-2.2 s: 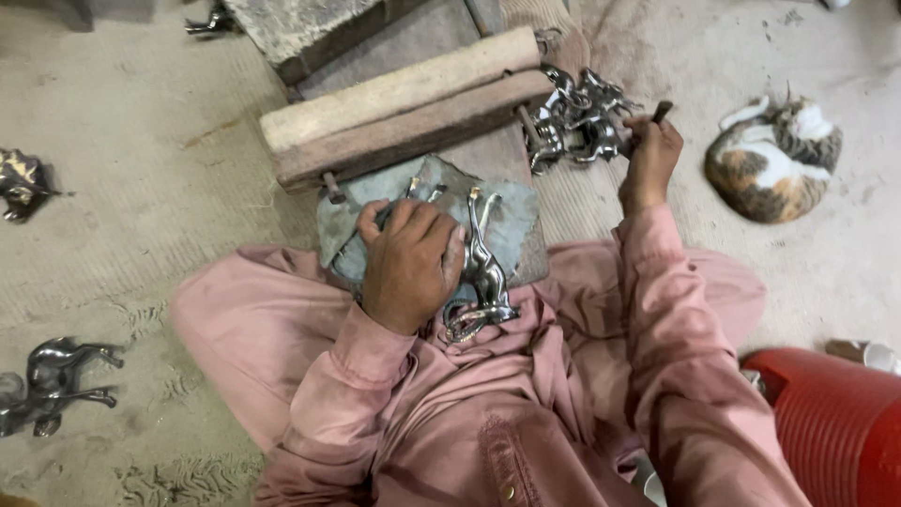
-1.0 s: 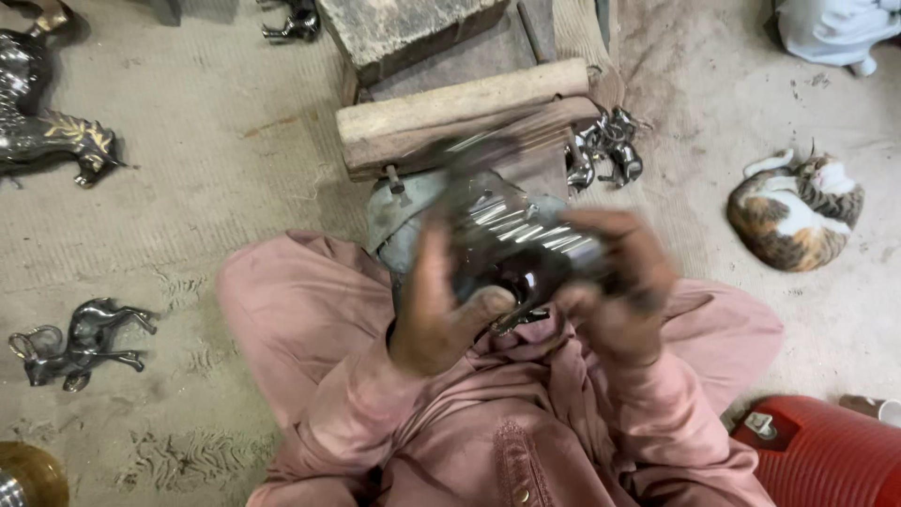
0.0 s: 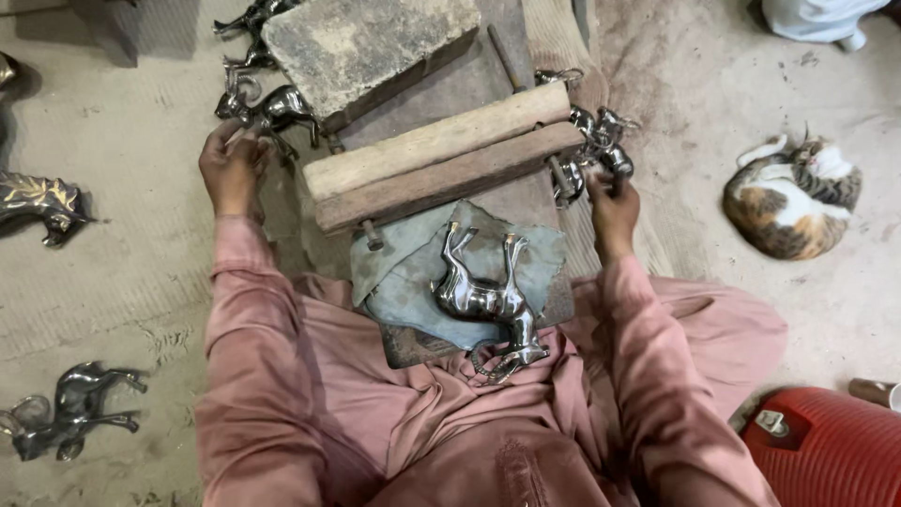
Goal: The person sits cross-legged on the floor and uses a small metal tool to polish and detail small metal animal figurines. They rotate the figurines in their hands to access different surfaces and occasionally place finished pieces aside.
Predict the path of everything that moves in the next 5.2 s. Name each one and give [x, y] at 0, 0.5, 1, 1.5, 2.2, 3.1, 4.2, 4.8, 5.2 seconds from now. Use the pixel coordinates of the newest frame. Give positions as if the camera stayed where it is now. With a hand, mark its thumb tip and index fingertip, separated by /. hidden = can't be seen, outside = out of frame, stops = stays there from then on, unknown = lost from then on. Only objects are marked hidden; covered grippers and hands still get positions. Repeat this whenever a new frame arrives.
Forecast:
dark-handled metal engraving tool: [617, 183] [664, 201] [746, 232] [712, 287] [633, 231] [596, 309] [571, 287] [580, 305] [582, 312]
dark metal ibex figurine: [572, 179] [582, 189] [677, 165] [165, 179] [279, 123] [268, 148] stops
left hand: [254, 107]/[242, 91] [249, 114]/[248, 97] [234, 136]/[262, 122] [129, 187]/[157, 167] [265, 125]/[248, 90] [506, 332]/[507, 285] [492, 335]/[505, 284] [495, 335]/[505, 282] [502, 333]/[507, 283]
right hand: [584, 157]/[590, 159] [577, 174]/[584, 182] [698, 200]/[727, 189] [682, 253]/[669, 209] [630, 210]/[611, 213] [564, 311]/[565, 298] [538, 299]/[544, 295] [550, 314]/[557, 311] [553, 325]/[557, 317]

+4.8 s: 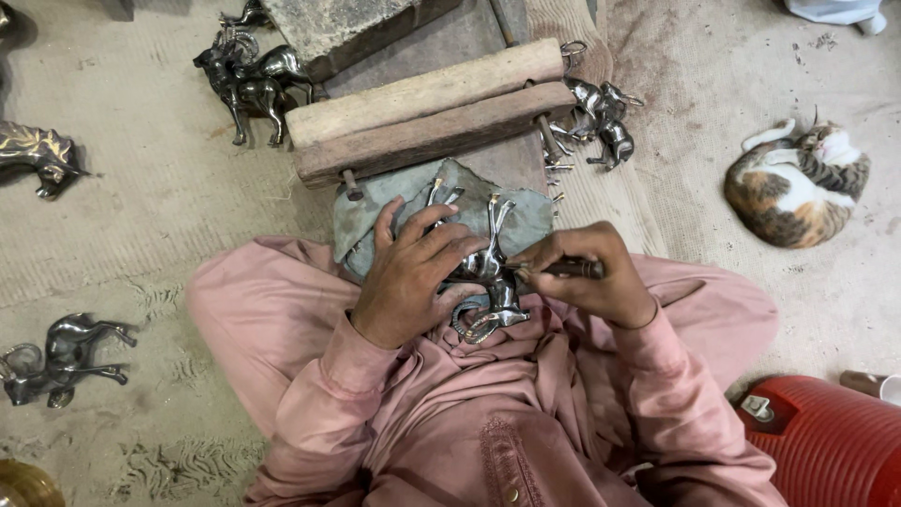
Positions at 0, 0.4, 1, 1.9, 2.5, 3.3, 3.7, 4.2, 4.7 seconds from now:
dark-handled metal engraving tool: [560, 268] [563, 275] [567, 309] [579, 319] [570, 312] [567, 315] [567, 315] [554, 320] [559, 307]
left hand: [475, 296]/[486, 241] [482, 294]/[487, 242] [481, 292]/[487, 242] [490, 285]/[488, 242] stops
right hand: [530, 276]/[537, 273] [533, 288]/[538, 280] [534, 311]/[540, 310] [546, 298]/[554, 295] [545, 291]/[553, 298] [536, 292]/[546, 298] [539, 291]/[548, 297] [523, 298]/[535, 303] [533, 284]/[543, 292]

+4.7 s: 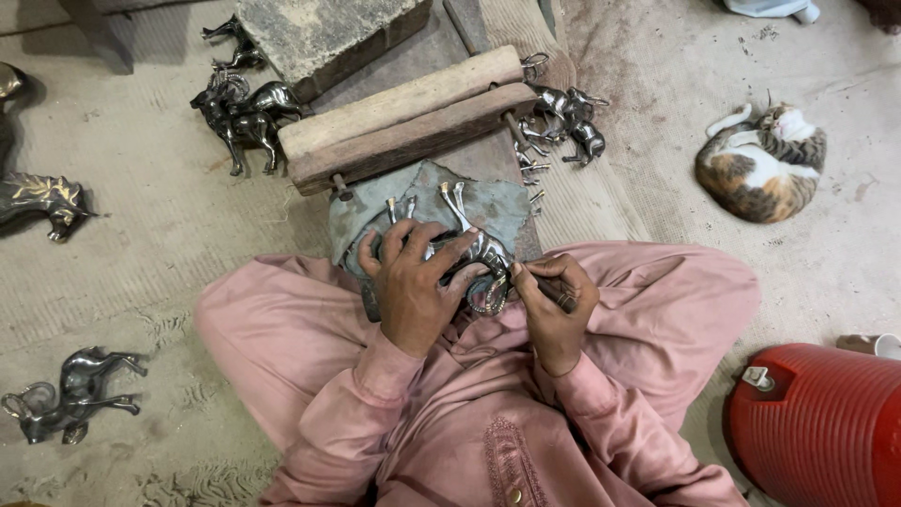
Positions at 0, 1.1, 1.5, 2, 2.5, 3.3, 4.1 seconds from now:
dark-handled metal engraving tool: [546, 287] [614, 271] [629, 278] [544, 259] [527, 242] [510, 267] [535, 238]
silver ibex figurine with gold-striped horns: [460, 249] [469, 237] [453, 182] [446, 229] [438, 236] stops
left hand: [480, 269]/[472, 238] [482, 239]/[505, 218] [446, 177]/[431, 148] [454, 243]/[423, 212] [458, 251]/[427, 216] [447, 249]/[425, 217] [458, 251]/[431, 220]
right hand: [520, 268]/[529, 275] [591, 251]/[598, 256] [601, 255]/[607, 251] [504, 250]/[512, 241] [487, 234]/[491, 232] [476, 256]/[486, 249] [494, 228]/[501, 228]

